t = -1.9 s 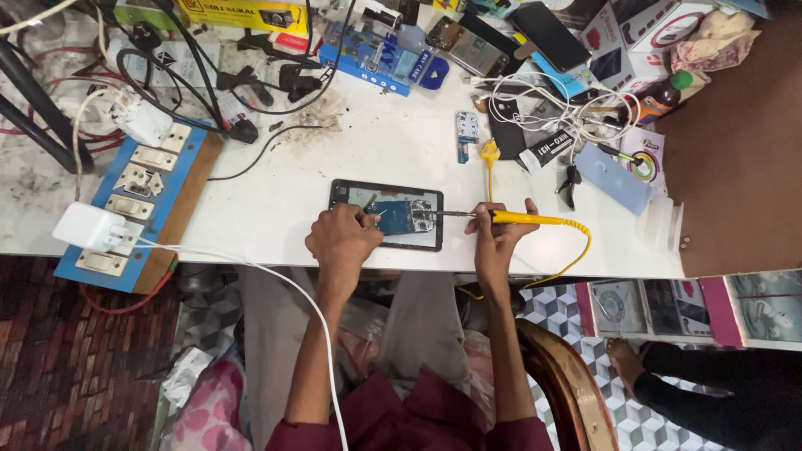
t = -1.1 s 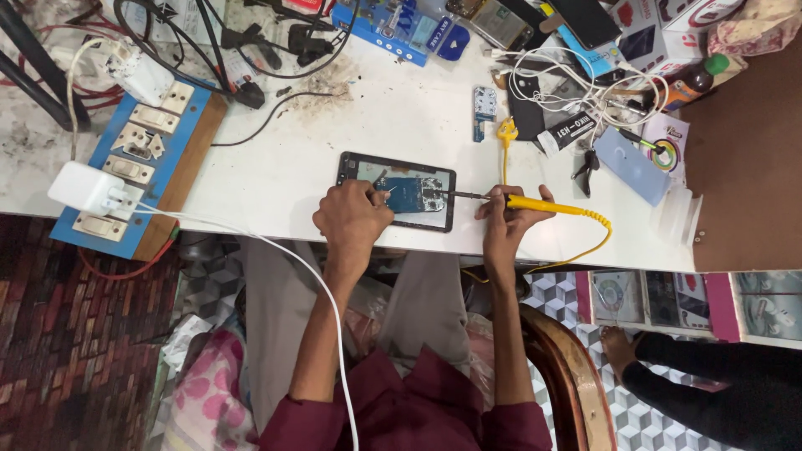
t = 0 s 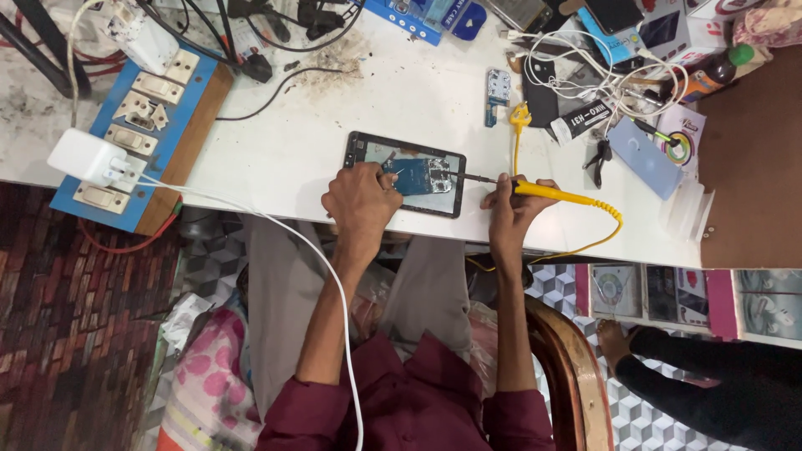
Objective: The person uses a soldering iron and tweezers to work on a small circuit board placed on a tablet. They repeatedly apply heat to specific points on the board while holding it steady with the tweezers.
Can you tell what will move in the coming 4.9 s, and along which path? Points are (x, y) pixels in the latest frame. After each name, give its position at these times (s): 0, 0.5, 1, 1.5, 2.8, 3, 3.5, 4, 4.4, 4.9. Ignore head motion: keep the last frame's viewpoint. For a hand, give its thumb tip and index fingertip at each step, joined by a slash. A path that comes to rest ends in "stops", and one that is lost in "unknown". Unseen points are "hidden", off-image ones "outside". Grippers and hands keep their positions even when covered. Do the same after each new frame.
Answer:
yellow soldering iron: (529, 189) (531, 188) (528, 187) (528, 190) (504, 232) (495, 237) (499, 232) (527, 199) stops
right hand: (506, 177)/(536, 175) (505, 175)/(536, 174) (499, 174)/(527, 175) (501, 178)/(530, 178) (478, 209)/(507, 222) (472, 212)/(501, 230) (474, 197)/(474, 210) (506, 184)/(538, 186) stops

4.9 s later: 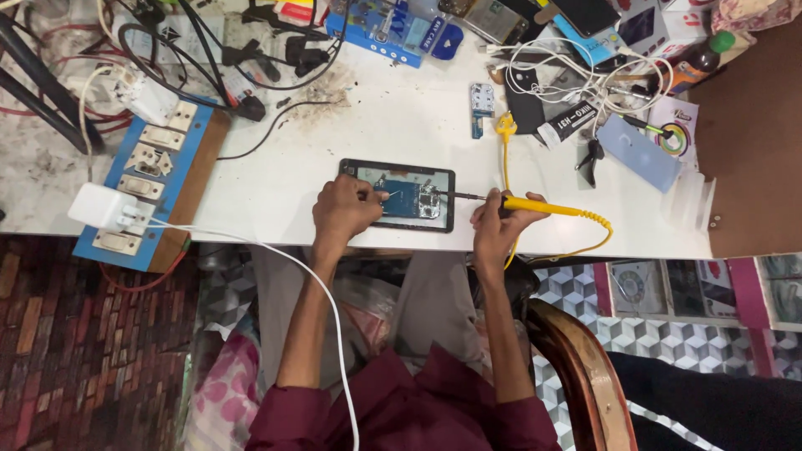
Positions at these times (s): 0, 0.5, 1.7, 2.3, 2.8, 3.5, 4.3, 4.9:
yellow soldering iron: (518, 204) (512, 180) (520, 197) (516, 197) stops
right hand: (494, 193)/(525, 190) (484, 177)/(518, 167) (493, 187)/(524, 184) (488, 186)/(521, 185) (490, 187)/(522, 187) (487, 186)/(520, 185) stops

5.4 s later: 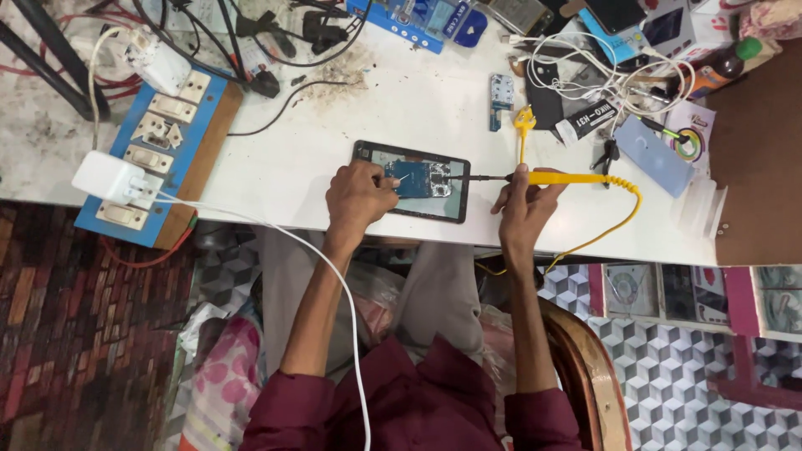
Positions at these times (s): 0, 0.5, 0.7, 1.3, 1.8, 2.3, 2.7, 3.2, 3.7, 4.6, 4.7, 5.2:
yellow soldering iron: (540, 178) (541, 172) (541, 183) (529, 199) (529, 198) (536, 191) (537, 194) (531, 198) (524, 196) (527, 199) (527, 199) (534, 199)
metal tweezers: (391, 180) (393, 179) (392, 181) (389, 177) (391, 177) (390, 176) (392, 172) (392, 171) (397, 163) (399, 167) (400, 167) (385, 159)
blue circuit board: (419, 179) (420, 179) (421, 180) (419, 177) (420, 174) (420, 175) (423, 174) (424, 169) (432, 170) (433, 171) (432, 173) (416, 159)
left hand: (394, 184)/(382, 191) (395, 183)/(381, 193) (395, 182)/(382, 188) (394, 182)/(382, 189) (383, 183)/(382, 192) (384, 181)/(386, 186) (398, 173)/(387, 184) (396, 173)/(386, 164) (407, 162)/(396, 161) (402, 168)/(401, 177) (404, 168)/(400, 174) (386, 165)/(377, 164)
right hand: (526, 166)/(538, 166) (528, 159)/(531, 173) (529, 169)/(534, 181) (512, 185)/(521, 190) (508, 185)/(519, 184) (522, 181)/(522, 173) (521, 185)/(522, 177) (508, 190)/(516, 184) (502, 190)/(512, 186) (506, 191)/(516, 187) (507, 191)/(517, 187) (515, 193)/(526, 183)

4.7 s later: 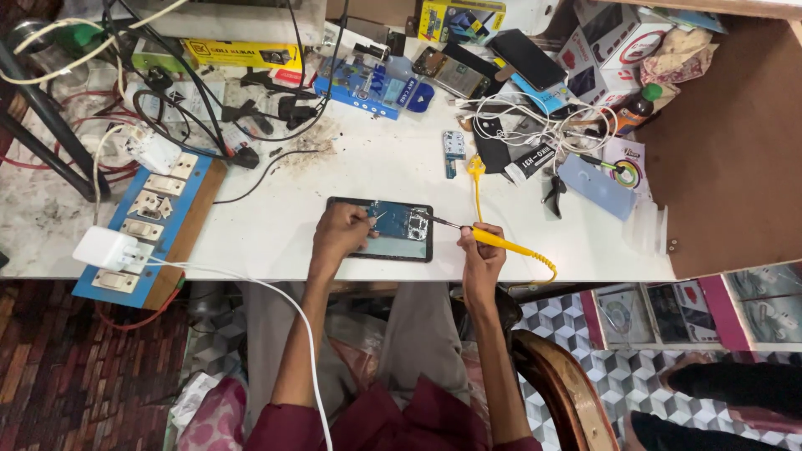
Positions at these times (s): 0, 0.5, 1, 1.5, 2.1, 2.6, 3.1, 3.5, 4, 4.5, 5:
yellow soldering iron: (484, 236) (489, 235) (492, 233) (493, 232) (505, 229) (508, 235) (518, 227) (521, 231) (506, 229) (507, 221) (460, 207)
metal tweezers: (370, 219) (354, 213) (356, 214) (362, 207) (363, 221) stops
blue circuit board: (399, 222) (382, 211) (382, 206) (388, 196) (388, 212) stops
left hand: (373, 220)/(371, 226) (355, 219)/(348, 218) (351, 221)/(350, 215) (359, 211)/(358, 208) (355, 222)/(356, 221) stops
right hand: (465, 231)/(474, 226) (471, 231)/(480, 222) (477, 227)/(483, 219) (478, 226)/(483, 217) (497, 223)/(497, 215) (508, 222)/(501, 227) (510, 213)/(509, 222) (517, 217)/(513, 225) (495, 217)/(498, 223) (500, 207)/(497, 210) (449, 206)/(454, 193)

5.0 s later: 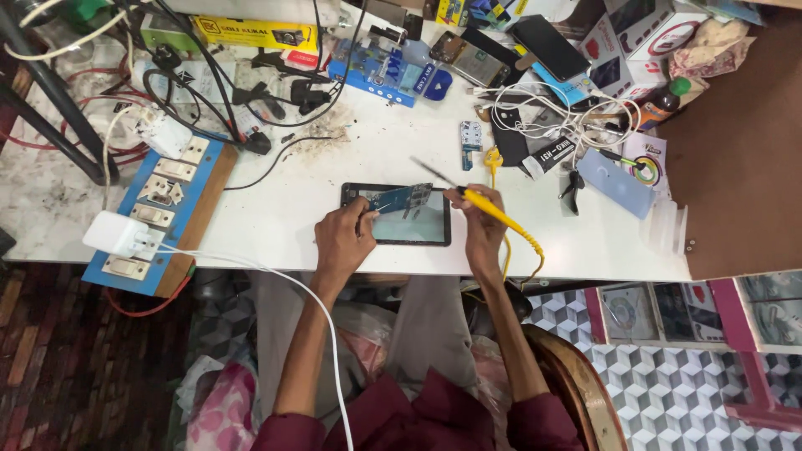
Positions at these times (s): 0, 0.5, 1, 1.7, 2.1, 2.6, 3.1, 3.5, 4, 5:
yellow soldering iron: (477, 200) (454, 209) (443, 200) (441, 207) (440, 206) (444, 202) stops
metal tweezers: (375, 210) (374, 210) (372, 210) (361, 216) (348, 204) (346, 212) (347, 210) (356, 215) (367, 212) (372, 205)
left hand: (368, 212)/(366, 213) (369, 212)/(368, 209) (370, 212)/(369, 211) (354, 229)/(372, 198) (337, 212)/(354, 184) (334, 234)/(347, 195) (331, 239)/(350, 205) (338, 239)/(354, 214) (352, 235)/(365, 206) (356, 223)/(369, 198)
right hand: (466, 199)/(471, 186) (444, 210)/(448, 196) (438, 196)/(429, 179) (440, 204)/(426, 184) (441, 202)/(427, 184) (441, 192)/(431, 183) stops

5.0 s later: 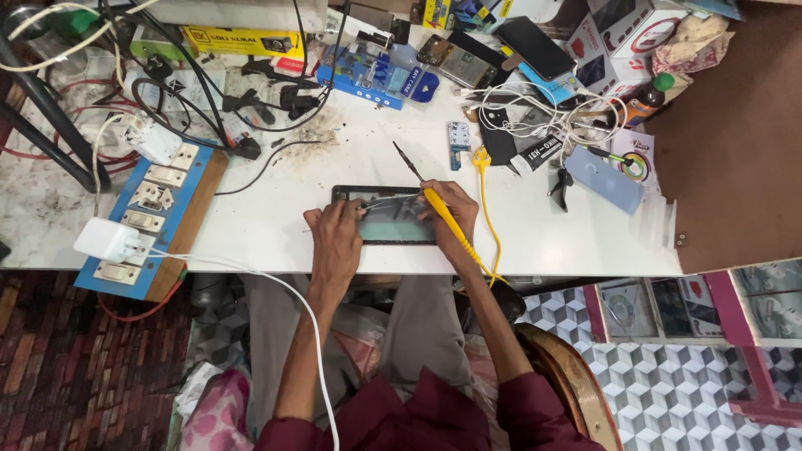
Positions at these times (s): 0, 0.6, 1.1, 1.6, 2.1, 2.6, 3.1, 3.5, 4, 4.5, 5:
metal tweezers: (363, 209) (361, 215) (339, 222) (335, 213) (336, 198) (338, 207) (344, 209) (357, 210) (354, 209) (351, 204) (349, 204)
left hand: (348, 227)/(360, 203) (338, 240)/(352, 206) (330, 251)/(337, 215) (328, 232)/(328, 193) (318, 232)/(336, 191) (324, 233)/(334, 197) (324, 238)/(339, 199) (337, 238)/(355, 199) (333, 232)/(351, 201) (328, 231)/(342, 196) (326, 229)/(342, 196)

